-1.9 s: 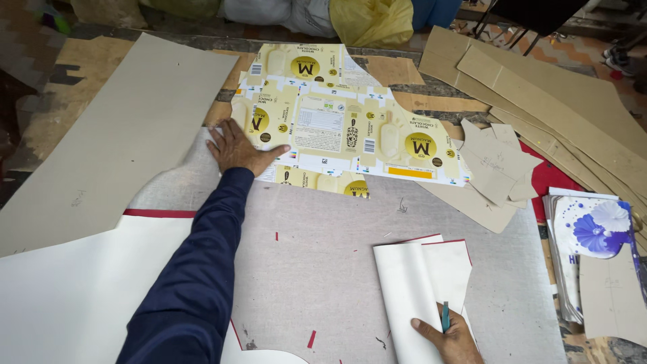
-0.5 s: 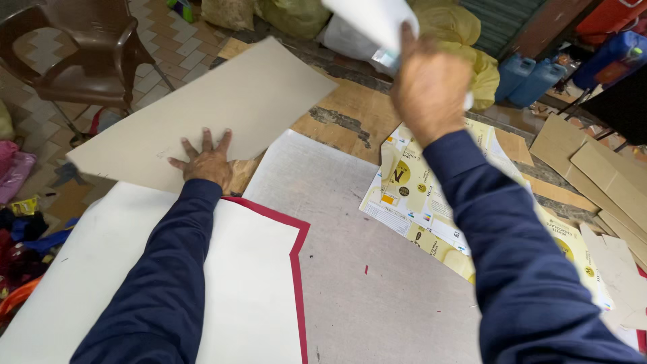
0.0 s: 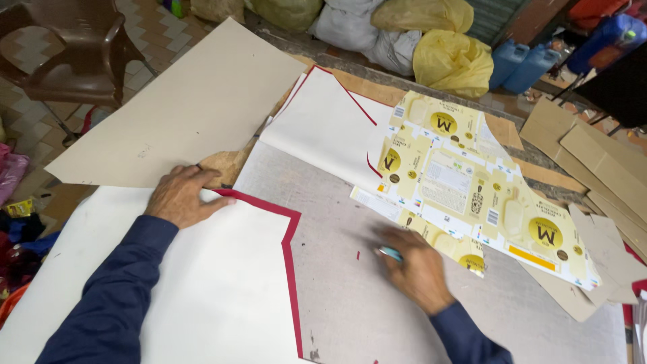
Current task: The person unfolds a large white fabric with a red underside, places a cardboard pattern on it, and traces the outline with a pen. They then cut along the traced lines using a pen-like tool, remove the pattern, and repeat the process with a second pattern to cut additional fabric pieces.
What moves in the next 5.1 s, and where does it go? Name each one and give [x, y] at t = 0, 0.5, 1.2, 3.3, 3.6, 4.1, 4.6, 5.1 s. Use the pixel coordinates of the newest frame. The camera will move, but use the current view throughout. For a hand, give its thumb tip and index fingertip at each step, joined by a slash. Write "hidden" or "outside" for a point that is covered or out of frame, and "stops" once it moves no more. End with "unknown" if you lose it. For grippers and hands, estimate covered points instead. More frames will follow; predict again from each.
large white fabric with red underside: [192, 283] [227, 363] outside [326, 260] [271, 227] stops
yellow printed cardboard pattern with marked beige back: [470, 197] [470, 197] [470, 197] [470, 197] [470, 197] [470, 197] [490, 199] outside
teal pen-like cutting knife: [390, 254] outside outside [584, 312] stops
left hand: [235, 203]/[218, 172] [186, 248]/[177, 233] [164, 292]/[148, 290] unknown
right hand: [383, 254]/[382, 238] outside outside [391, 358]/[422, 313] outside outside [559, 252]/[555, 251] outside

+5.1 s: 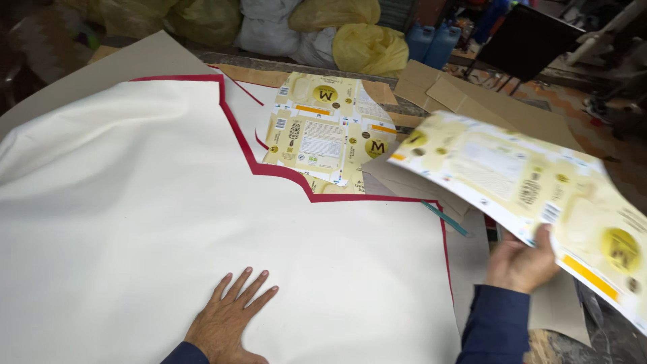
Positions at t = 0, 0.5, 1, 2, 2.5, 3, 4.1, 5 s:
yellow printed cardboard pattern with marked beige back: [526, 192] [481, 236] [543, 272] [319, 326] [334, 317] stops
left hand: outside/[274, 288] outside/[274, 287] [256, 348]/[267, 284] outside/[195, 326] outside/[216, 347] outside/[219, 346] outside/[231, 351] outside
right hand: [543, 226]/[555, 211] [518, 272]/[533, 255] [586, 287]/[596, 269] outside outside outside outside outside

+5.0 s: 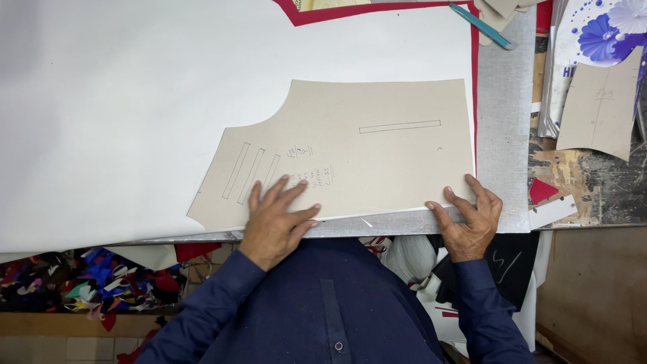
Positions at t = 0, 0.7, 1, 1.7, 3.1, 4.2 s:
yellow printed cardboard pattern with marked beige back: [344, 154] [335, 161] [330, 161] [333, 161] [341, 156] [341, 151]
left hand: [314, 227]/[314, 212] [326, 224]/[329, 219] [324, 226]/[326, 221] [327, 225]/[328, 219] [329, 222]/[332, 215] [257, 217]/[255, 206]
right hand: [428, 207]/[446, 194] [430, 203]/[490, 183] [427, 204]/[483, 184] [431, 206]/[461, 192] [415, 204]/[419, 193] [419, 197]/[437, 170]

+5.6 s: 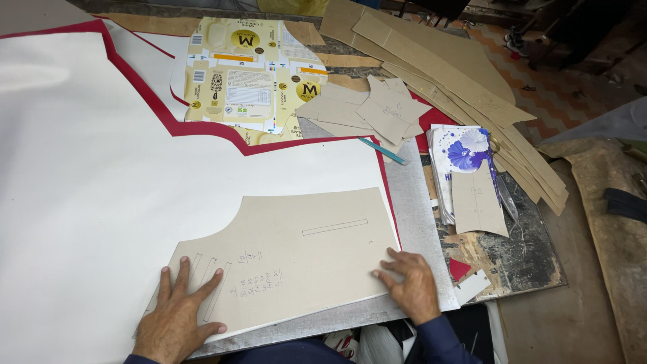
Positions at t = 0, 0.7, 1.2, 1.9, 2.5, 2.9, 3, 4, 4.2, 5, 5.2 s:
teal pen-like cutting knife: [383, 152] [388, 176] [347, 231] [188, 349] [189, 357] outside outside [287, 254] [280, 248] [185, 288] [188, 288]
left hand: [227, 334]/[220, 278] [226, 332]/[222, 270] [164, 310]/[230, 274] [171, 309]/[245, 278] [206, 292]/[253, 278] [212, 289]/[252, 281] [215, 287]/[252, 280] [215, 297]/[214, 282] [216, 317]/[215, 281] [240, 326]/[224, 294] [240, 326]/[225, 288]
right hand: [375, 273]/[383, 257] [384, 193]/[381, 182] [340, 244]/[333, 240] [181, 357]/[158, 335] [177, 361]/[160, 344] outside/[182, 355] outside/[181, 356] [282, 264]/[281, 264] [274, 257]/[264, 252] [176, 312]/[157, 316] [181, 313]/[158, 314]

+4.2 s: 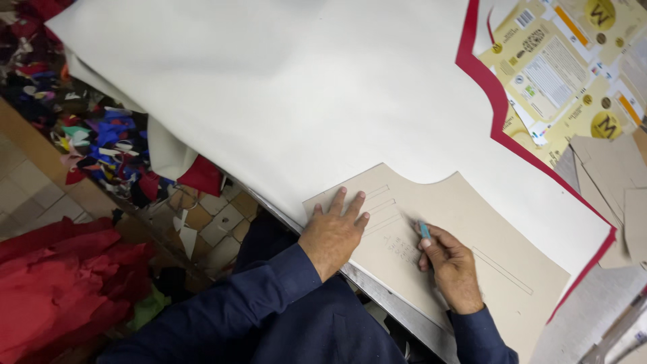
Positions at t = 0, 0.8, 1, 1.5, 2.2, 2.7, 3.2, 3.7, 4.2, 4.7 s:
teal pen-like cutting knife: [425, 233] [339, 192] [340, 192] [400, 167] [404, 176] [398, 177] [441, 197] [462, 183] [480, 163] [483, 156]
left hand: [345, 240]/[365, 212] [350, 260]/[358, 225] [351, 261]/[364, 222] [350, 251]/[383, 216] [342, 226]/[396, 211] [341, 226]/[389, 216] [336, 221]/[393, 211] [335, 225]/[390, 213] [334, 229]/[387, 215] [337, 251]/[390, 207]
right hand: [422, 240]/[415, 226] [326, 209]/[314, 200] [329, 213]/[315, 198] [386, 176]/[373, 172] [406, 176]/[403, 171] [398, 180]/[395, 172] [434, 202]/[424, 189] [460, 192]/[441, 185] [472, 172]/[456, 168] [475, 165]/[459, 159]

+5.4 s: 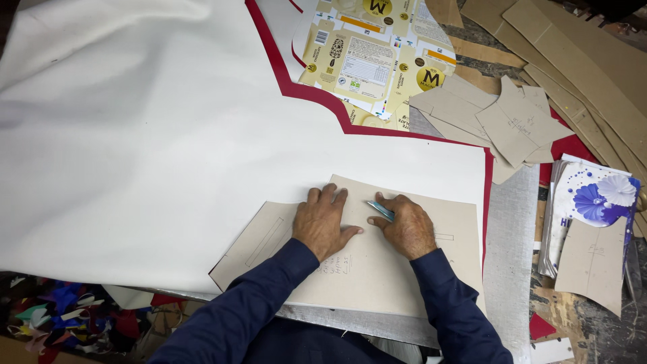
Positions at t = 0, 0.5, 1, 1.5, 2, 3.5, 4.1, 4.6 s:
teal pen-like cutting knife: [382, 210] [351, 182] [377, 192] [464, 208] [476, 315] [475, 225] outside [525, 285]
thin red and white fabric offcut: hidden hidden hidden hidden hidden hidden [477, 255] [493, 281]
left hand: [355, 236]/[336, 199] [364, 245]/[336, 200] [364, 245]/[335, 197] [361, 245]/[333, 199] [358, 243]/[331, 198] [438, 309]/[464, 222] stops
right hand: [371, 222]/[380, 204] [350, 186]/[344, 178] [364, 191]/[355, 183] [470, 211]/[460, 205] [471, 309]/[476, 292] [472, 226]/[477, 214] outside/[478, 356] [510, 293]/[497, 281]

